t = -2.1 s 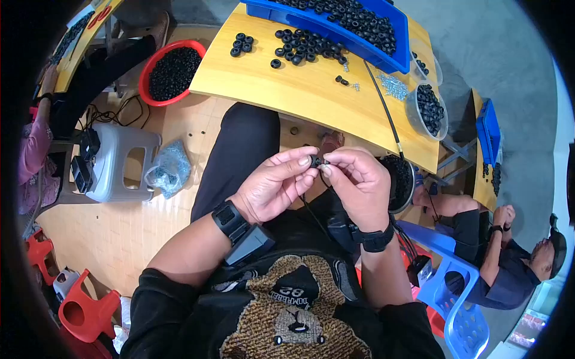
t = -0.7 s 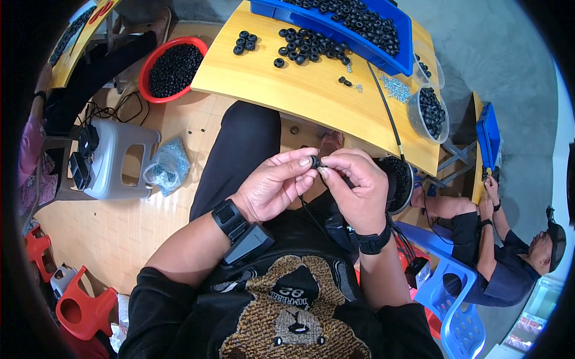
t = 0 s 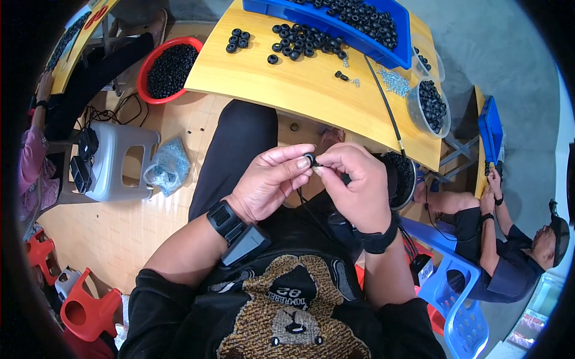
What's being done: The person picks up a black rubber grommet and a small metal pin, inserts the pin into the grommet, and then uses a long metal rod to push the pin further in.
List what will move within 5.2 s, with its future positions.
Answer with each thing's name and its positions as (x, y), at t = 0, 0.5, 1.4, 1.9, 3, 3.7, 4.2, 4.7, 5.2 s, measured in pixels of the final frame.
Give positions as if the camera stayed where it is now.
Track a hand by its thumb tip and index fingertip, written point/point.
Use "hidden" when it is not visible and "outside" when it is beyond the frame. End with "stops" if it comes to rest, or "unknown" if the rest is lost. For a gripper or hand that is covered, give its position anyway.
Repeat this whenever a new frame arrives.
black rubber grommet: (309, 161) (315, 175) (312, 203) (311, 180) (262, 149) (270, 148) (221, 151) (168, 160) (163, 153)
left hand: (298, 162)/(309, 148) (305, 172)/(304, 155) (304, 202)/(309, 186) (300, 177)/(306, 166) (250, 151)/(263, 138) (258, 149)/(273, 136) (207, 156)/(219, 139) (152, 175)/(160, 154) (156, 160)/(160, 142)
right hand: (322, 172)/(323, 161) (322, 188)/(315, 167) (305, 220)/(297, 199) (315, 192)/(308, 172) (355, 176)/(352, 168) (307, 163)/(306, 163) (290, 143)/(297, 143) (282, 160)/(284, 164) (300, 162)/(299, 165)

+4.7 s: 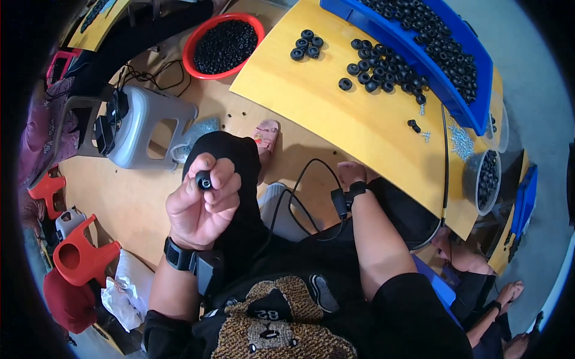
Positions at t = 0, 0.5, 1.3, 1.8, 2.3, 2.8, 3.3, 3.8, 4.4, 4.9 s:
black rubber grommet: (204, 180) (200, 169) (210, 96) (193, 114) (183, 127) (186, 143) (189, 145) (179, 149) (193, 138) (194, 137)
left hand: (182, 193)/(196, 170) (190, 175)/(199, 152) (206, 88)/(208, 88) (188, 107)/(192, 103) (177, 125)/(183, 115) (181, 143)/(183, 136) (184, 147)/(187, 138) (176, 149)/(179, 139) (186, 140)/(191, 130) unknown
right hand: (330, 168)/(331, 172) (348, 179)/(346, 181) (466, 258)/(465, 262) (505, 265)/(505, 270) (481, 202)/(481, 204) (420, 174)/(420, 174) (368, 162)/(369, 160) (323, 178)/(324, 177) (284, 187)/(286, 185) (330, 194)/(331, 193)

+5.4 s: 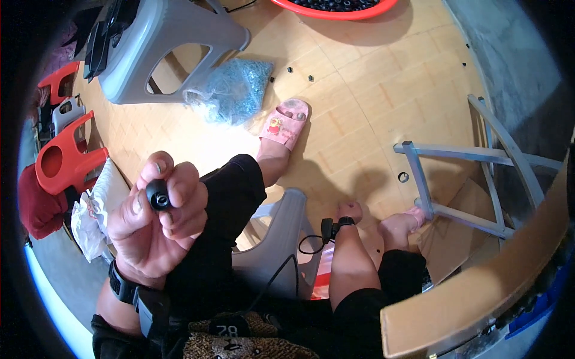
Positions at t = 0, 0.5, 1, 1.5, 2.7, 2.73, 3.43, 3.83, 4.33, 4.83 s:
black rubber grommet: (159, 195) (202, 179) (140, 23) (232, 339) outside outside outside outside outside outside
left hand: (132, 205)/(155, 164) (168, 189)/(195, 149) (107, 50)/(137, 6) (180, 329)/(197, 342) outside outside outside outside outside outside
right hand: (342, 207)/(343, 207) (348, 194)/(351, 193) (321, 228)/(324, 226) (356, 291)/(365, 294) (495, 301)/(501, 299) (494, 303)/(501, 299) outside outside outside outside

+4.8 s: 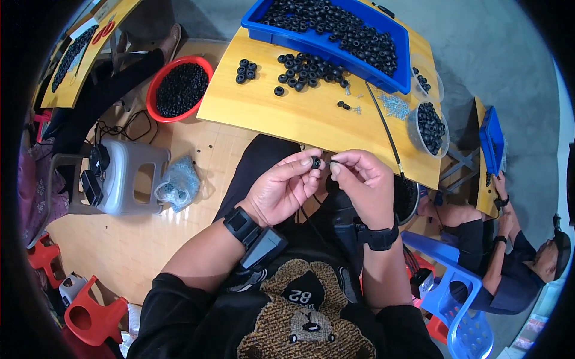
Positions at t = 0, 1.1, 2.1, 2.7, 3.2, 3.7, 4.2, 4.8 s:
black rubber grommet: (315, 162) (316, 167) (315, 168) (317, 172) (320, 172) (320, 174) (318, 172) (321, 176)
small black plastic insert: (333, 162) (326, 169) (322, 170) (325, 173) (329, 174) (328, 176) (324, 177) (328, 180)
left hand: (304, 161)/(317, 153) (300, 165)/(315, 156) (305, 167)/(316, 158) (306, 172)/(317, 161) (308, 174)/(322, 162) (307, 173)/(317, 161) (306, 175)/(318, 161) (310, 177)/(321, 164)
right hand: (334, 168)/(334, 159) (329, 176)/(327, 166) (327, 177)/(325, 168) (327, 181)/(326, 171) (331, 181)/(329, 171) (329, 185)/(328, 175) (332, 182)/(330, 174) (327, 188)/(330, 176)

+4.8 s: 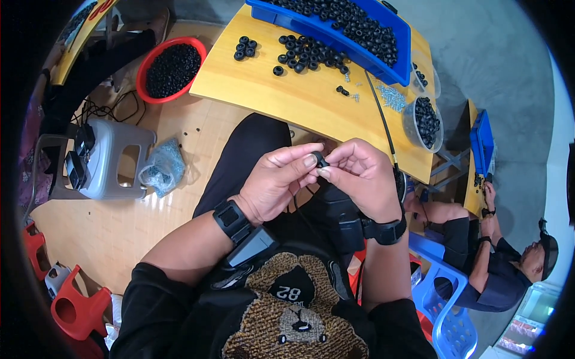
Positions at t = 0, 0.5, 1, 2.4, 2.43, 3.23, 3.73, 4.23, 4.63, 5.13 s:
black rubber grommet: (318, 160) (320, 169) (316, 177) (316, 159) (315, 154) (305, 157) (303, 161) (301, 164) (340, 127) (374, 96)
left hand: (306, 160)/(318, 148) (310, 166)/(307, 147) (306, 177)/(313, 160) (309, 158)/(310, 139) (309, 155)/(308, 135) (304, 164)/(307, 147) (295, 169)/(295, 156) (295, 151)/(295, 142) (308, 124)/(311, 131) (296, 95)/(302, 101)
right hand: (324, 172)/(328, 160) (322, 184)/(314, 162) (314, 191)/(306, 177) (313, 171)/(307, 148) (312, 168)/(306, 145) (305, 169)/(303, 156) (297, 177)/(301, 163) (297, 172)/(302, 160) (310, 138)/(307, 136) (369, 98)/(367, 94)

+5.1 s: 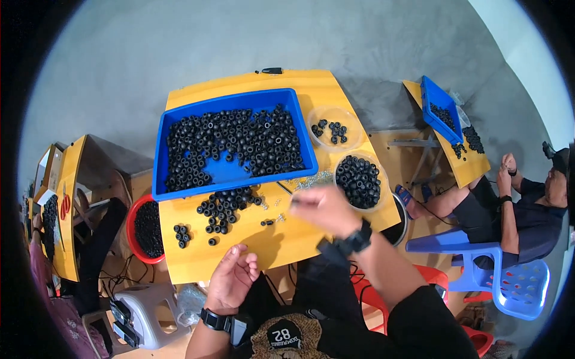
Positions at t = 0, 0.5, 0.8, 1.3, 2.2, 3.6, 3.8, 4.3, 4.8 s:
black rubber grommet: (212, 241) (212, 241) (212, 241) (212, 241) (214, 239) (240, 276) (244, 275) (264, 285) (264, 298)
small metal pin: hidden hidden hidden hidden hidden (281, 198) (287, 196) (289, 259) (279, 294)
left hand: (234, 251)/(242, 251) (234, 260)/(236, 260) (231, 261)/(236, 261) (231, 281)/(234, 277) (217, 245)/(207, 240) (231, 278)/(242, 268) (233, 276)/(244, 265) (254, 291)/(260, 274) (255, 302)/(261, 291)
right hand: (290, 211)/(288, 205) (285, 247)/(282, 237) (292, 258)/(291, 254) (278, 221)/(274, 216) (286, 224)/(284, 219) (282, 199)/(281, 195) (287, 199)/(285, 197) (292, 266)/(289, 260) (286, 299)/(282, 293)

